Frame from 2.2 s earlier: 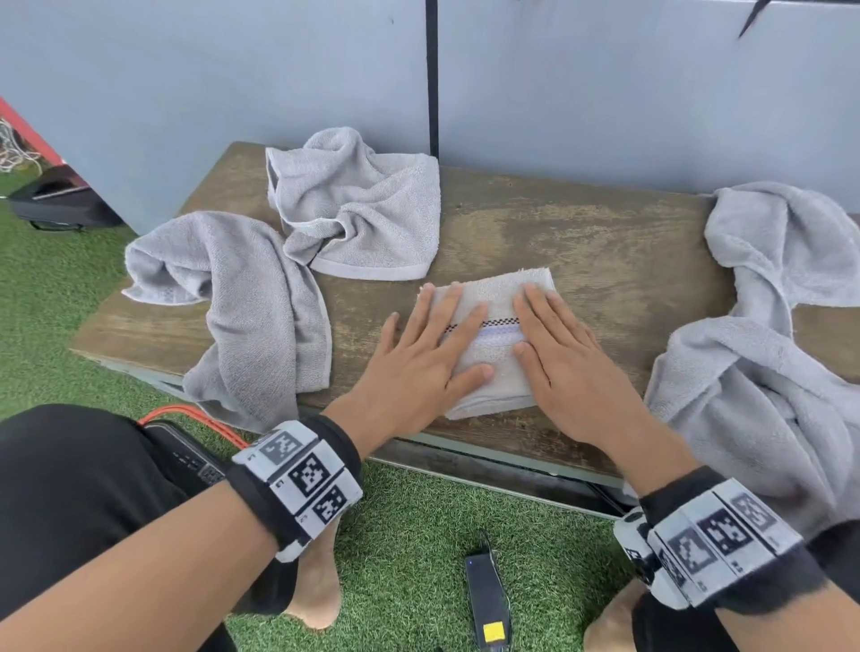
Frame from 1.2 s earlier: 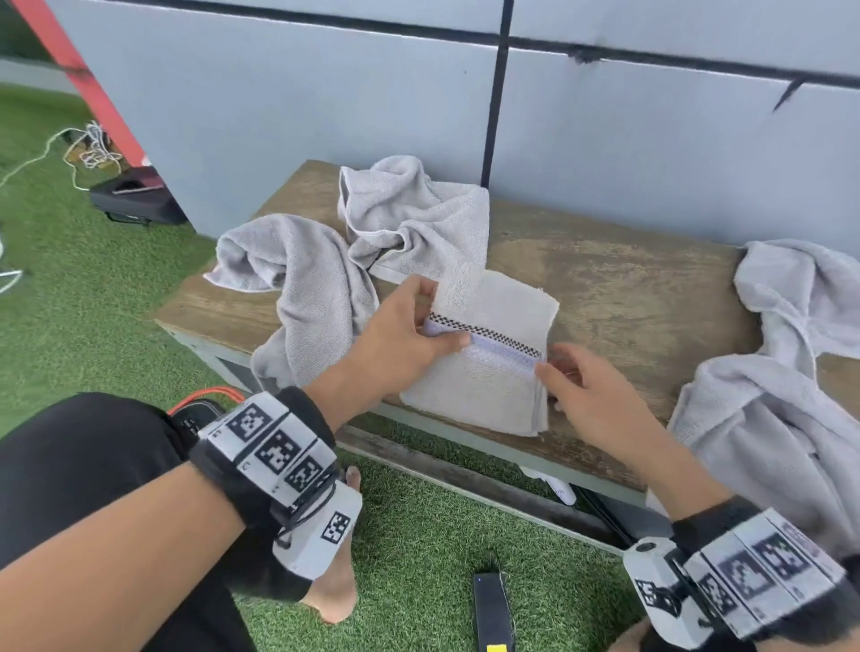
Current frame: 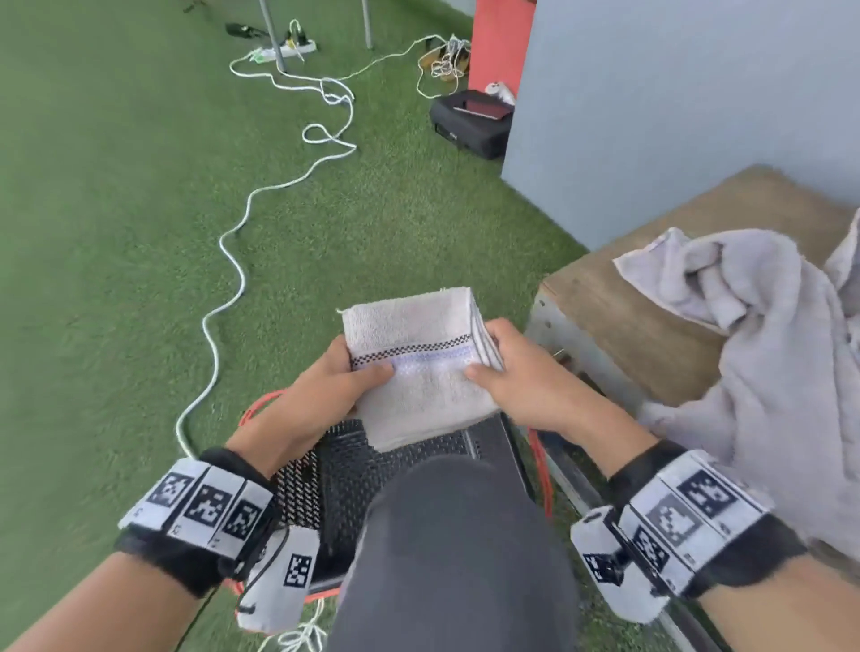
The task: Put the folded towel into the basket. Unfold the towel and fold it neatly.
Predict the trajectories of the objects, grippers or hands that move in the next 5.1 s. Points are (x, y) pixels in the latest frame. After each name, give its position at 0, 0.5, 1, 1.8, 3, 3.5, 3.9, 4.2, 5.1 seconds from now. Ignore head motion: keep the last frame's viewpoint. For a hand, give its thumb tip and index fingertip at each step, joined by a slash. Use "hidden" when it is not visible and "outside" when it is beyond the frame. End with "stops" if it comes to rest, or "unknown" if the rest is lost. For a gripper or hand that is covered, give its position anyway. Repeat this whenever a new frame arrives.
folded grey towel with checkered stripe: (421, 367) (363, 454) (362, 459) (344, 470) hidden hidden hidden hidden hidden
grey towel with checkered stripe: (773, 350) (773, 350) (773, 350) (773, 350) outside outside outside outside outside
left hand: (393, 362)/(391, 333) (333, 468)/(327, 448) (346, 466)/(333, 445) (417, 361)/(419, 370) outside outside outside outside outside
right hand: (466, 359)/(476, 336) (397, 454)/(413, 411) (408, 472)/(393, 445) (531, 376)/(527, 376) outside outside unknown

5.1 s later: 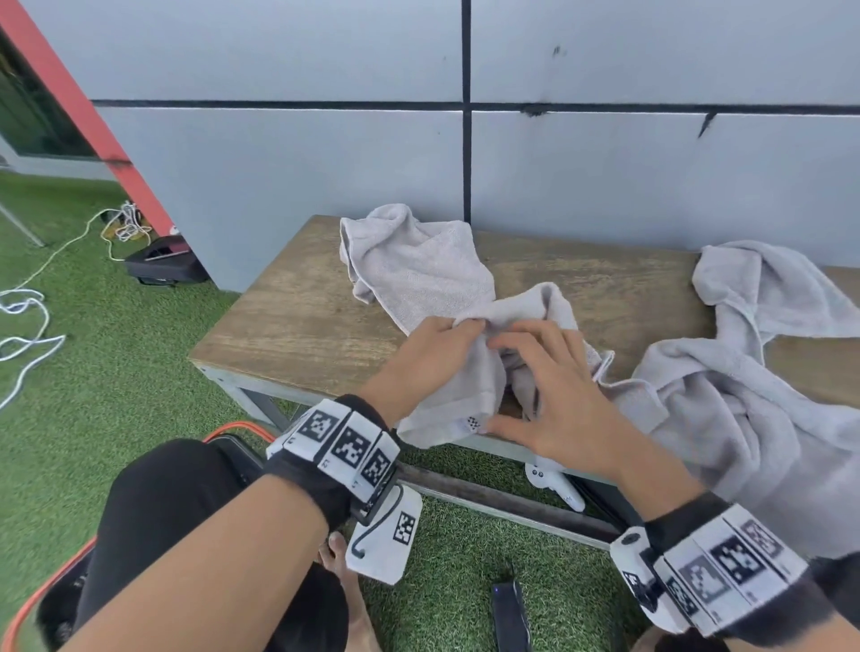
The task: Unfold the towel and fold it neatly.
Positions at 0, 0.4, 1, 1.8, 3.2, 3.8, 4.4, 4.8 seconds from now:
grey towel with checkered stripe: (490, 366) (514, 365) (524, 372) (498, 363) (550, 389) (563, 357) (567, 153) (578, 151)
left hand: (484, 316)/(476, 346) (510, 383)/(506, 341) (530, 422)/(521, 318) (423, 317)/(392, 295) (499, 347)/(478, 365) (543, 287)/(515, 292) (510, 89)/(504, 102) (496, 70)/(490, 82)
right hand: (482, 426)/(488, 349) (513, 369)/(513, 368) (531, 366)/(515, 367) (574, 326)/(573, 345) (600, 382)/(623, 404) (564, 298)/(593, 315) (674, 74)/(680, 92) (712, 52)/(715, 73)

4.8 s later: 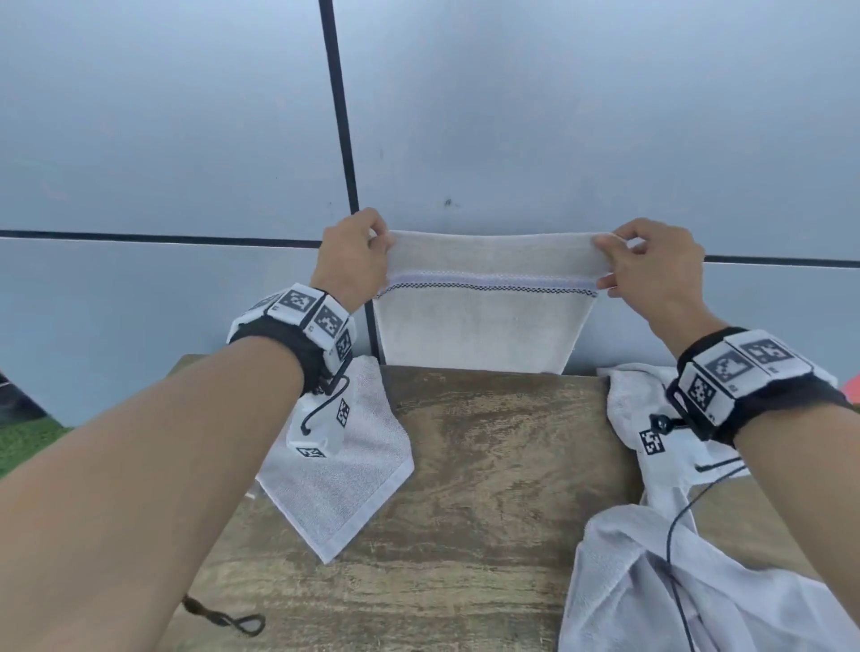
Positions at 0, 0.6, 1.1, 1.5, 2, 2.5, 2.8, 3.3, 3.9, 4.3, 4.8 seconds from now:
grey towel with checkered stripe: (484, 307) (510, 410) (568, 593) outside (508, 530) (497, 506) (496, 506) (499, 513) (454, 625) (447, 611) (473, 598)
left hand: (387, 234)/(382, 245) (359, 373)/(360, 377) (345, 507)/(316, 516) (347, 617)/(342, 629) (389, 392)/(374, 412) (405, 395)/(403, 400) (417, 398)/(411, 400) (384, 416)/(380, 417) (406, 630)/(407, 589) (498, 624)/(485, 604) (508, 573)/(491, 560)
right hand: (599, 232)/(603, 249) (668, 426)/(677, 441) outside outside (632, 412)/(646, 434) (571, 396)/(575, 402) (559, 405)/(566, 408) (595, 418)/(597, 421) (520, 640)/(515, 621) (492, 627)/(497, 592) (515, 563)/(506, 548)

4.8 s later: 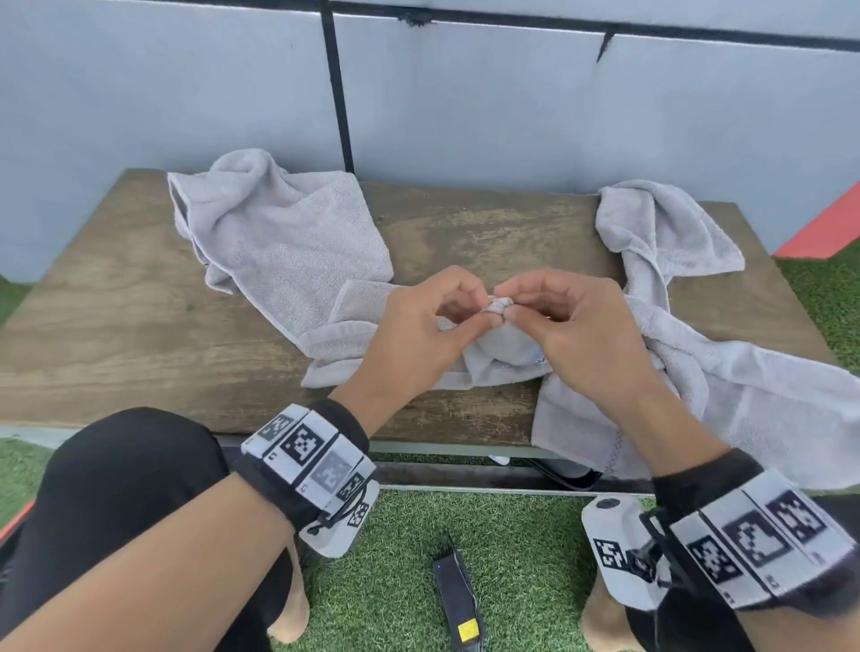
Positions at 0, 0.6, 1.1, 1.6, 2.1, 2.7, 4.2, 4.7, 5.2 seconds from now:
grey towel with checkered stripe: (464, 343) (467, 345) (470, 346) (471, 348) (476, 346) (477, 346) (468, 347) (467, 344) (495, 347)
left hand: (498, 320)/(482, 311) (512, 319)/(510, 310) (517, 326)/(517, 313) (519, 322)/(514, 319) (519, 342)/(494, 330) (522, 347)/(510, 334) (485, 349)/(490, 346) (474, 349)/(473, 345) (428, 348)/(405, 355)
right hand: (506, 310)/(498, 295) (535, 309)/(527, 306) (540, 317)/(526, 312) (524, 320)/(521, 314) (538, 317)/(532, 297) (534, 320)/(534, 309) (544, 318)/(547, 307) (555, 293)/(557, 280) (604, 281)/(607, 269)

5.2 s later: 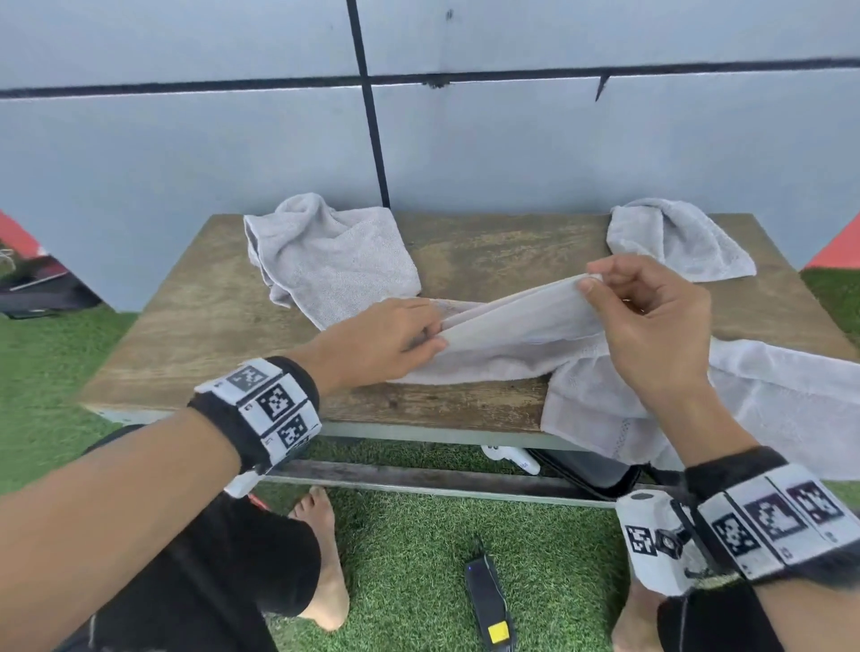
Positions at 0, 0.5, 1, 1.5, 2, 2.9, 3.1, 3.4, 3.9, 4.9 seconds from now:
grey towel with checkered stripe: (497, 336) (489, 340) (495, 340) (494, 339) (491, 336) (444, 289) (428, 403) (425, 390) (434, 371) (416, 229)
left hand: (444, 340)/(425, 346) (397, 361)/(394, 358) (381, 343)/(381, 344) (371, 359)/(369, 363) (337, 318)/(337, 318) (263, 252)/(264, 269) (272, 400)/(263, 413) (287, 349)/(284, 359) (326, 313)/(326, 324) (286, 251)/(286, 241)
right hand: (583, 277)/(587, 267) (592, 285)/(595, 280) (609, 288)/(611, 278) (607, 285)/(610, 276) (620, 276)/(622, 269) (623, 284)/(620, 282) (599, 416)/(591, 412) (565, 351)/(564, 353) (544, 321)/(536, 330) (558, 221)/(558, 202)

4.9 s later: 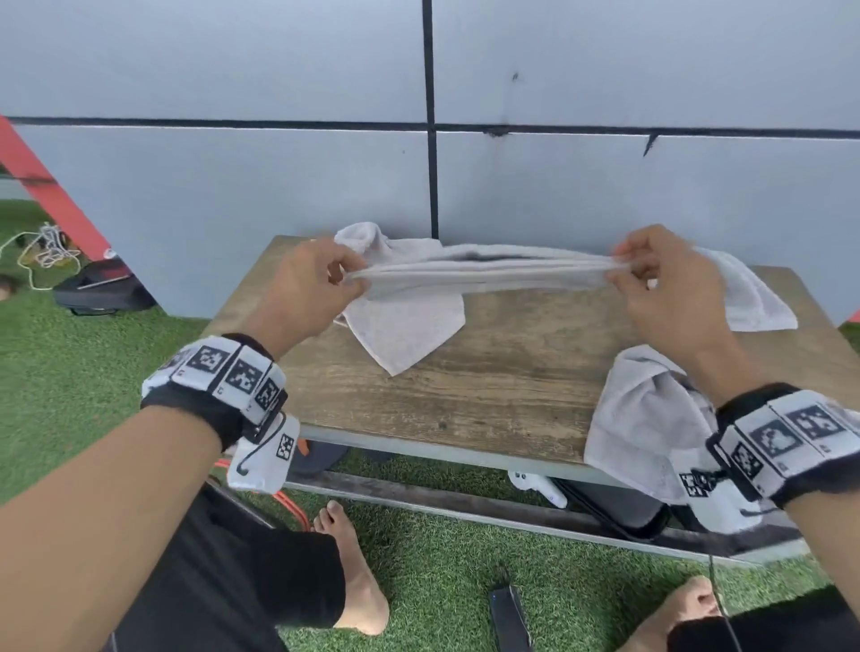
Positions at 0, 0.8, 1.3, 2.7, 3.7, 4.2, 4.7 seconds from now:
grey towel with checkered stripe: (484, 269) (479, 382) (475, 382) (474, 378) (466, 379) (478, 366) (487, 375)
left hand: (366, 280)/(367, 271) (371, 401)/(353, 416) (363, 411)/(346, 429) (446, 368)/(438, 332) (398, 371)/(386, 336) (425, 398)/(405, 352) (416, 369)/(396, 373)
right hand: (614, 270)/(616, 254) (597, 395)/(610, 419) (593, 409)/(605, 430) (502, 376)/(515, 339) (530, 381)/(587, 371) (556, 334)/(561, 296) (519, 418)/(519, 373)

